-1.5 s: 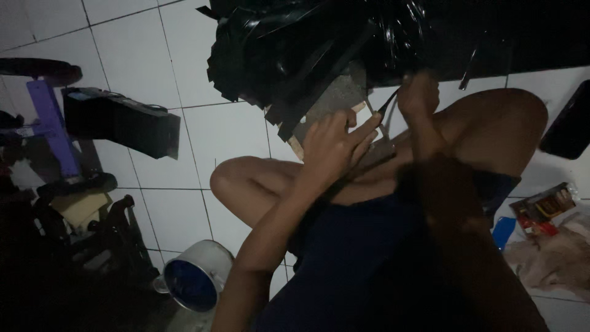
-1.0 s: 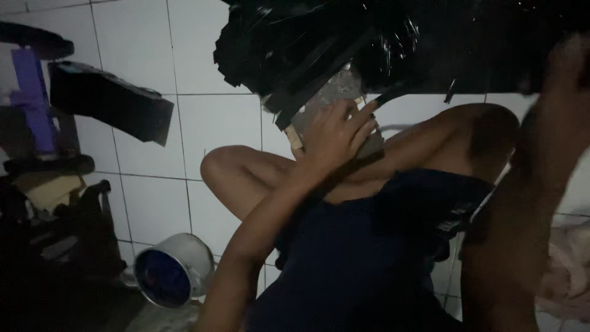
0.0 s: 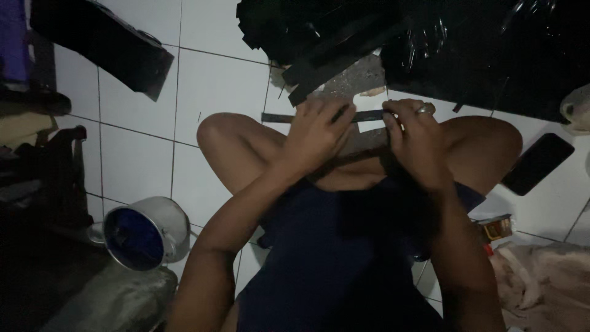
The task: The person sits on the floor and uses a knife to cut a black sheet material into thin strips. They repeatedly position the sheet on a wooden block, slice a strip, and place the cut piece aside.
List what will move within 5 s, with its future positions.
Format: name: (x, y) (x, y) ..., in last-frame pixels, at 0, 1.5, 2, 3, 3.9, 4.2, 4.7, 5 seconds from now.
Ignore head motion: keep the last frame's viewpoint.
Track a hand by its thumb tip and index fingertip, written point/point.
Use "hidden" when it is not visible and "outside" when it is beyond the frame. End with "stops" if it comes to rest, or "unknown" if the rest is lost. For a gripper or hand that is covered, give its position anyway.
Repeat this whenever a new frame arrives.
thin black strip: (343, 116) (338, 129) (345, 127) (378, 120) (386, 120) (390, 111) (427, 98) hidden
left hand: (348, 128)/(353, 109) (373, 124)/(382, 112) (360, 128)/(372, 118) (365, 123)/(379, 114) (377, 121)/(390, 111) (386, 124)/(399, 108) (389, 126)/(402, 108) (385, 124)/(398, 109)
right hand: (387, 116)/(385, 104) (394, 97)/(396, 106) (398, 94)/(397, 107) (401, 84)/(403, 96) (409, 83)/(410, 92) (414, 86)/(416, 97) outside/(584, 44) outside

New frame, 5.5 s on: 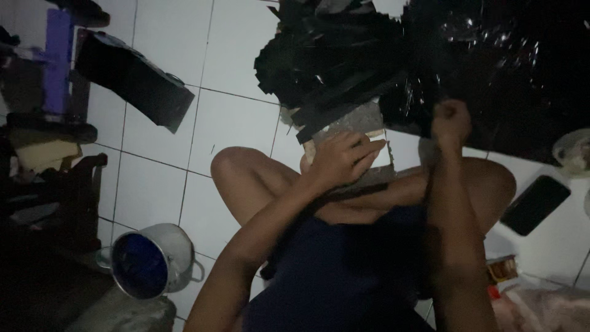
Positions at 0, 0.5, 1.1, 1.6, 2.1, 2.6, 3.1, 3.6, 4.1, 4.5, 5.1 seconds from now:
thin black strip: hidden (297, 31) (347, 112) (357, 156) (347, 156) (347, 158) (346, 160) (377, 156) (383, 155) (384, 158) (389, 156)
left hand: (374, 154)/(385, 141) (296, 31)/(276, 15) (328, 124)/(344, 95) (343, 171)/(349, 153) (367, 160)/(370, 149) (364, 161)/(371, 155) (374, 159)/(381, 152) (370, 162)/(376, 154) (371, 161)/(381, 152) (375, 159)/(383, 152) (384, 160)/(388, 151)
right hand: (438, 111)/(444, 107) (429, 151)/(428, 149) (427, 149)/(427, 146) (388, 153)/(388, 146) (382, 155)/(379, 146) (397, 163)/(379, 152) (392, 143)/(391, 147) (398, 138)/(395, 148) (403, 129)/(401, 140) (403, 126)/(406, 139) (404, 126)/(400, 138)

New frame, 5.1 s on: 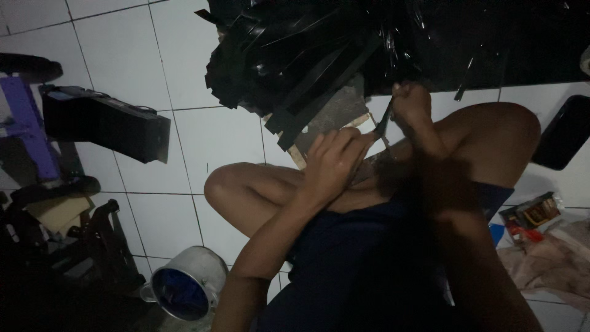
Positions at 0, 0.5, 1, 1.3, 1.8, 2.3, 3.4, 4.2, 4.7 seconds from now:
thin black strip: (380, 130) (382, 121) (419, 120) (365, 164) (320, 155) (306, 161) (319, 170) (336, 160) (360, 146)
left hand: (368, 146)/(371, 135) (373, 149)/(378, 134) (384, 151)/(385, 134) (374, 148)/(388, 136) (333, 164)/(325, 141) (350, 160)/(351, 144) (358, 161)/(365, 144) (346, 163)/(353, 153) (347, 162)/(354, 151)
right hand: (394, 84)/(394, 98) (410, 81)/(411, 91) outside/(574, 97) (350, 256)/(356, 240) (366, 150)/(362, 136) (363, 155)/(357, 142) (373, 129)/(377, 134) (375, 116)/(379, 126) (381, 109)/(385, 118)

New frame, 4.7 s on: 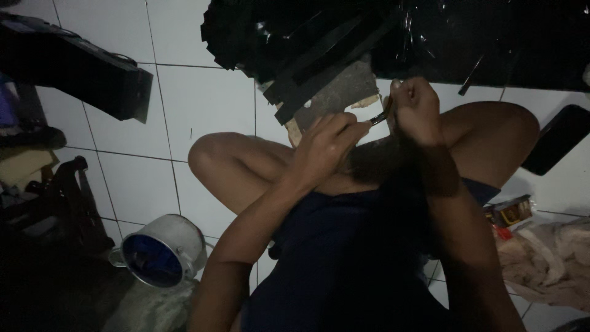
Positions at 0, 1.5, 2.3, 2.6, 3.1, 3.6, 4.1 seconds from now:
thin black strip: (372, 122) (383, 120) (389, 110) (407, 88) (464, 140) (396, 139) (395, 132)
left hand: (359, 136)/(369, 125) (379, 152)/(380, 120) (376, 132)/(392, 116) (377, 135)/(393, 117) (383, 130)/(390, 114) (379, 112)/(386, 99) (380, 100)/(386, 94)
right hand: (396, 85)/(398, 96) (402, 70)/(404, 79) (413, 73)/(416, 79) (493, 46)/(491, 48) (569, 172)/(558, 167) (434, 199)/(445, 188) (412, 180)/(415, 174)

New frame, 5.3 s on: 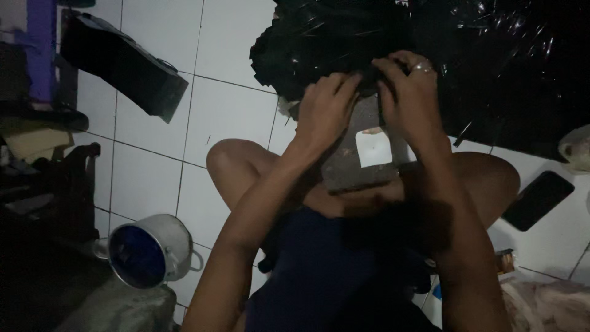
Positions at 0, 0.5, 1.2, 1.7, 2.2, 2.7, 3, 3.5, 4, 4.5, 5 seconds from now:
thin black strip: (365, 77) (350, 112) (346, 133) (344, 148) (348, 150) (348, 157) (347, 156) (348, 158) (349, 160) (357, 158) (385, 154)
left hand: (356, 95)/(359, 73) (331, 112)/(335, 102) (323, 137)/(317, 126) (297, 90)/(298, 83) (379, 159)/(382, 139) (369, 160)/(377, 144) (370, 158)/(376, 143) (369, 161)/(376, 153) (368, 164)/(381, 155) (372, 161)/(385, 151) (373, 159)/(385, 151)
right hand: (384, 85)/(378, 62) (379, 121)/(378, 110) (386, 154)/(385, 141) (388, 164)/(383, 148) (402, 154)/(401, 140) (389, 153)/(388, 145) (391, 153)/(388, 144) (407, 156)/(390, 149) (410, 155)/(401, 137) (399, 140)/(399, 146) (406, 134)/(403, 143)

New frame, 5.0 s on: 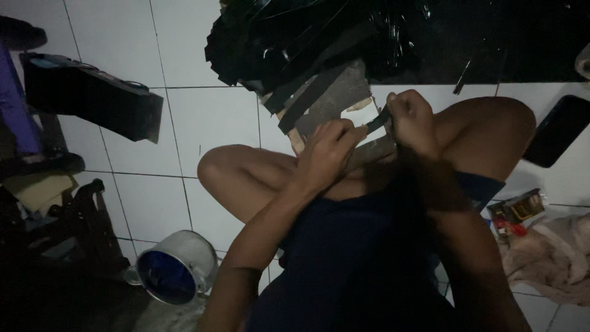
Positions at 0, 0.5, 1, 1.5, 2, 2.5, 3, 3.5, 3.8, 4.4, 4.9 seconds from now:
thin black strip: (370, 127) (373, 127) (376, 125) (376, 119) (406, 105) (369, 128) (316, 142) (306, 145) (303, 146) (322, 157) (336, 145)
left hand: (355, 140)/(366, 128) (355, 140)/(367, 128) (361, 140)/(369, 128) (364, 141)/(376, 125) (369, 141)/(377, 124) (372, 126)/(384, 114) (318, 150)/(330, 132) (354, 147)/(358, 133) (349, 150)/(358, 136) (363, 149)/(368, 132) (349, 146)/(358, 135)
right hand: (391, 97)/(391, 107) (394, 88)/(392, 95) (395, 86)/(392, 96) (397, 86)/(396, 98) (551, 56)/(540, 55) (350, 225)/(350, 216) (370, 137)/(366, 123) (375, 140)/(366, 130) (382, 138)/(366, 135) (377, 117)/(382, 117) (381, 105)/(382, 115)

